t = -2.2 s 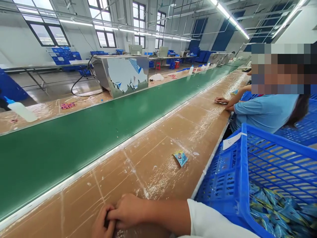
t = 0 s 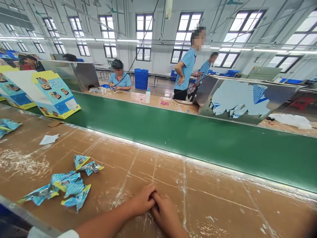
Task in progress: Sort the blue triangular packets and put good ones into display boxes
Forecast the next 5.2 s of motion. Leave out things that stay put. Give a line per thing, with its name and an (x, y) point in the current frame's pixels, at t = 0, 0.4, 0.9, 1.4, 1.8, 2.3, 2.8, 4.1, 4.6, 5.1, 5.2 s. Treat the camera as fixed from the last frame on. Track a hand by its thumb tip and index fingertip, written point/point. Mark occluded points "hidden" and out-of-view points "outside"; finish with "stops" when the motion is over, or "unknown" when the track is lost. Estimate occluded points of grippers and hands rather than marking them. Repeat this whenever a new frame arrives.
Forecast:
left hand: (152, 202)/(155, 199) (152, 201)/(155, 199) (153, 200)/(155, 198) (155, 197)/(156, 197) stops
right hand: (155, 206)/(148, 198) (155, 208)/(148, 198) (156, 205)/(149, 197) (154, 204)/(151, 196) (151, 203)/(152, 197) (152, 201)/(154, 198) (152, 200)/(153, 197) (151, 202)/(152, 199) stops

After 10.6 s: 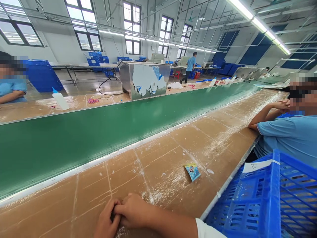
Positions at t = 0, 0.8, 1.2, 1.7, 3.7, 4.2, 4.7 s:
left hand: (119, 212)/(121, 209) (119, 212)/(121, 210) (119, 213)/(121, 210) (119, 212)/(121, 210) (129, 207)/(123, 204) (177, 201)/(178, 200) (184, 189)/(186, 178)

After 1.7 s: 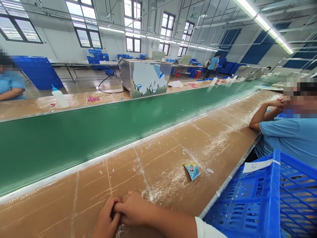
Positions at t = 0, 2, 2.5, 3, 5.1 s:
left hand: (119, 210)/(120, 207) (129, 205)/(123, 201) (177, 199)/(178, 199) (184, 188)/(185, 177) (214, 208)/(221, 202)

